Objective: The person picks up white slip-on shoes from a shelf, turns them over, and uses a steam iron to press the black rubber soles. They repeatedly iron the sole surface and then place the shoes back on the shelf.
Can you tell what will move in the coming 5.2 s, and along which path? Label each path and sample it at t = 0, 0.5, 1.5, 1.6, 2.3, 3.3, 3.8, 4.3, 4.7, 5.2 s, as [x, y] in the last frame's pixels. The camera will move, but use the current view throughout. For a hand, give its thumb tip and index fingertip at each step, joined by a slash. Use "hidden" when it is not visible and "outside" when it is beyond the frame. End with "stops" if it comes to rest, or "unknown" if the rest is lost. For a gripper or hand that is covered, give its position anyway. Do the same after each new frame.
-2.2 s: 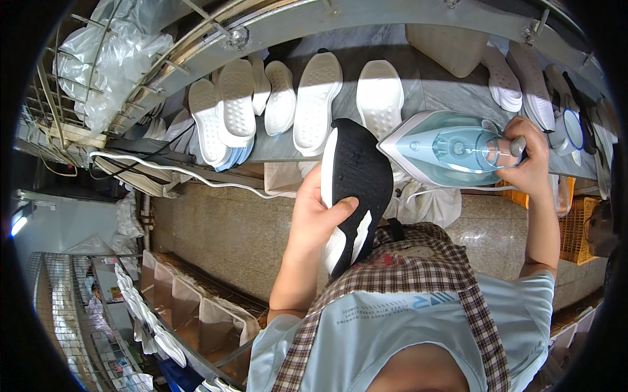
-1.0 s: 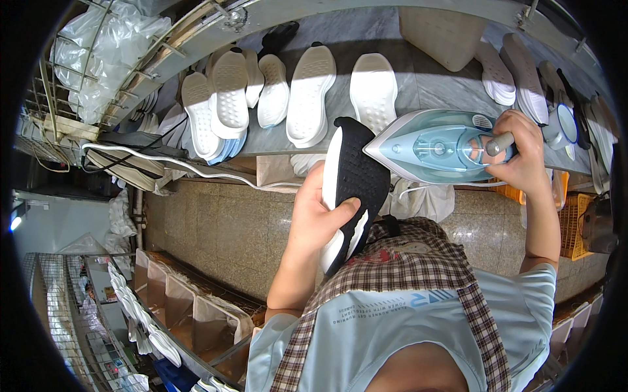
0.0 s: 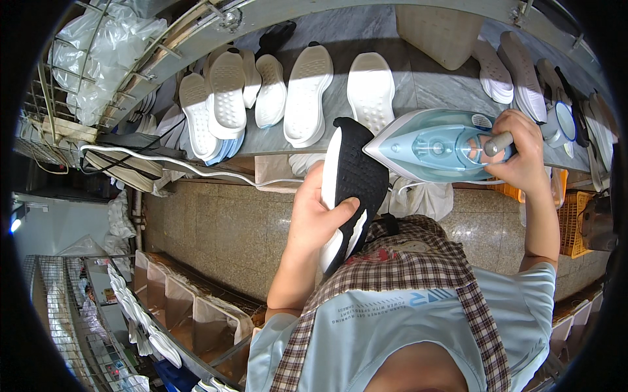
white shoe sole with black rubber tread: [355, 189] [354, 190] [354, 188] [354, 187] [354, 185] [367, 172] [376, 178] [375, 188] [375, 191] [373, 195]
blue and white steam iron: [437, 147] [435, 147] [436, 147] [436, 147] [435, 146] [484, 91] stops
gray metal rod: [499, 143] [498, 143] [498, 144] [498, 143] [497, 142] [519, 112] [501, 155] [391, 173] [394, 172] [391, 167]
left hand: [354, 204]/[349, 168] [353, 204]/[348, 168] [354, 203]/[350, 167] [354, 203]/[351, 167] [354, 200]/[349, 163] [348, 187]/[349, 133] [357, 195]/[362, 139] [356, 216]/[360, 143] stops
right hand: [489, 154]/[501, 134] [487, 154]/[500, 135] [488, 154]/[500, 135] [488, 154]/[500, 135] [488, 152]/[499, 131] [495, 106]/[503, 101] [495, 161]/[494, 152] [409, 187]/[423, 171] [411, 186]/[430, 171] [409, 173]/[429, 168]

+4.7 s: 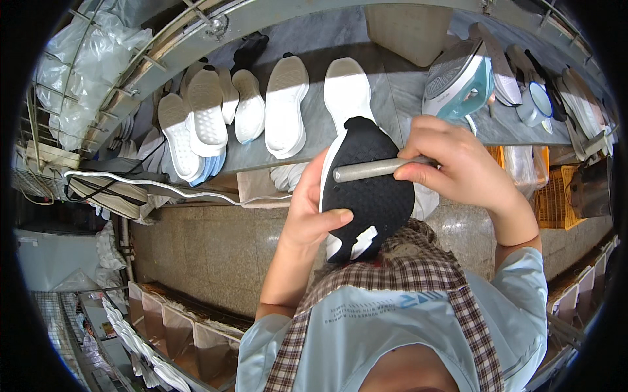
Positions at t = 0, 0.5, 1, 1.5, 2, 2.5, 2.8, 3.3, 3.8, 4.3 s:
white shoe sole with black rubber tread: [366, 189] [365, 194] [363, 194] [359, 189] [349, 182] [339, 180] [351, 176] [380, 183] [386, 197] [376, 215]
gray metal rod: [383, 168] [379, 163] [410, 147] [407, 124] [501, 143] [496, 111] [472, 137] [438, 142] [453, 170] [447, 191]
left hand: [353, 218]/[344, 142] [351, 220]/[345, 143] [348, 222]/[341, 142] [345, 209]/[327, 141] [330, 181]/[325, 149] [321, 187]/[307, 153] [333, 186]/[303, 140] [359, 219]/[357, 116] [361, 217]/[372, 129] [346, 226]/[379, 164]
right hand: [401, 179]/[418, 162] [398, 166]/[417, 159] [426, 136]/[427, 144] [414, 152]/[414, 148] [474, 137]/[479, 144] [472, 106]/[482, 103] [447, 140]/[454, 143] [408, 174]/[425, 169] [416, 193]/[432, 193] [408, 212]/[425, 214]

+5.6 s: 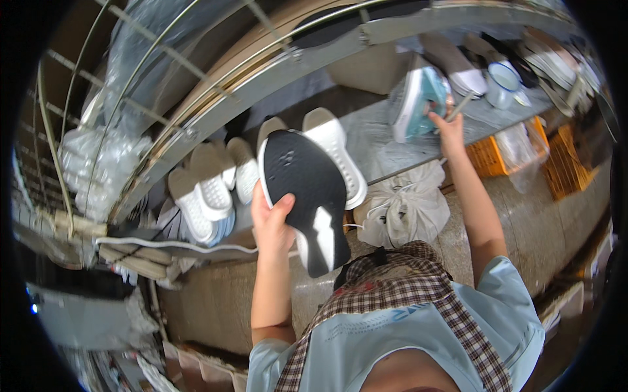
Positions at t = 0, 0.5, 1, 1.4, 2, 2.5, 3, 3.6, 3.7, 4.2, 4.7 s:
white shoe sole with black rubber tread: [307, 193] [305, 196] [306, 198] [309, 204] stops
blue and white steam iron: [420, 102] [418, 108] [387, 142] [379, 143] [374, 147] stops
gray metal rod: [457, 109] [466, 100] [466, 131] [459, 137] stops
left hand: [290, 196]/[277, 169] [293, 198]/[282, 167] [305, 209]/[289, 168] [307, 218]/[293, 173] [310, 222]/[296, 176] stops
right hand: [429, 114]/[437, 104] [441, 114]/[450, 100] [438, 143]/[459, 128] [434, 147]/[457, 129] [431, 150]/[453, 129] stops

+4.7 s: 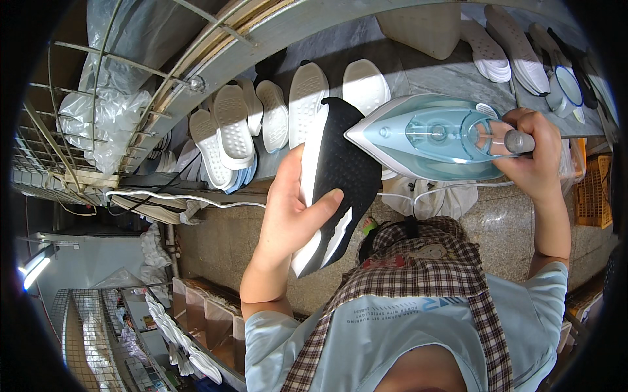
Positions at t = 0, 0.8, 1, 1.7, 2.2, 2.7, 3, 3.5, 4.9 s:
white shoe sole with black rubber tread: [339, 180] [335, 174] [342, 172] [373, 175] [383, 183] [385, 192] [384, 195] [376, 193] [375, 194]
blue and white steam iron: [432, 136] [435, 130] [460, 96] [478, 78] stops
gray metal rod: [519, 142] [527, 126] [527, 100] [524, 109] [394, 171] [392, 173] [390, 172] [407, 134] [382, 169]
left hand: [338, 197]/[321, 143] [332, 188]/[314, 139] [327, 186]/[312, 136] [355, 196]/[349, 138] [371, 211]/[369, 154] [373, 225]/[378, 166] [372, 229]/[380, 167] [360, 227]/[366, 163] [366, 225]/[366, 165]
right hand: [486, 145]/[518, 132] [492, 133]/[513, 116] [494, 103]/[507, 85] [506, 102]/[513, 104] [410, 194]/[421, 171] [406, 188]/[413, 173] [411, 185]/[418, 171] [427, 161]/[424, 147] [407, 184]/[407, 165]

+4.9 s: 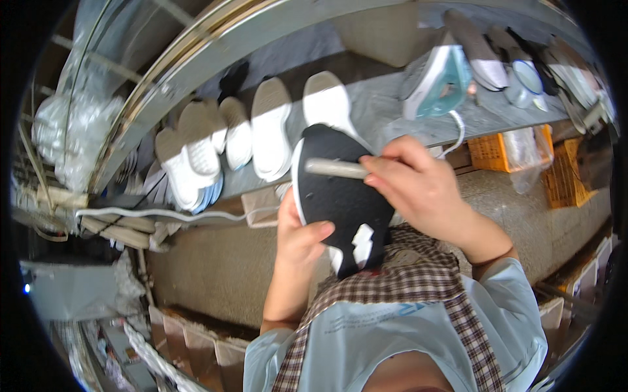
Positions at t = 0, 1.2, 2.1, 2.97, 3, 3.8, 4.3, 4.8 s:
white shoe sole with black rubber tread: [342, 196] [381, 36] [395, 42] [399, 42] [400, 42] [395, 39] stops
blue and white steam iron: [438, 80] [424, 77] [422, 74] [418, 74] stops
gray metal rod: [347, 171] [462, 96] [458, 97] [454, 96] stops
left hand: [337, 227]/[331, 169] [388, 44]/[380, 16] [402, 49]/[404, 24] [404, 47]/[410, 19] [405, 48]/[410, 20] [402, 43]/[403, 15] [397, 42]/[396, 17] [401, 43]/[398, 22]
right hand: [373, 184]/[371, 164] [445, 101]/[448, 89] [444, 100]/[446, 93] [439, 102]/[443, 89] stops

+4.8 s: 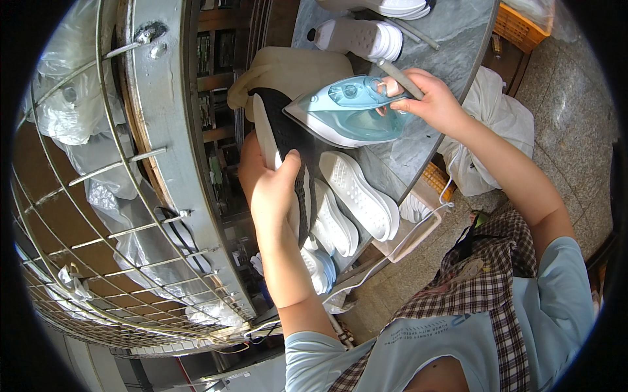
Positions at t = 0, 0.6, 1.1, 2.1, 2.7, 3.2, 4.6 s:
gray metal rod: [401, 80] [399, 83] [400, 90] [399, 96] stops
left hand: [292, 153]/[276, 132] [285, 158]/[274, 127] [282, 162]/[273, 127] stops
right hand: [395, 107]/[391, 85] [394, 110]/[385, 86] [396, 117]/[387, 87] stops

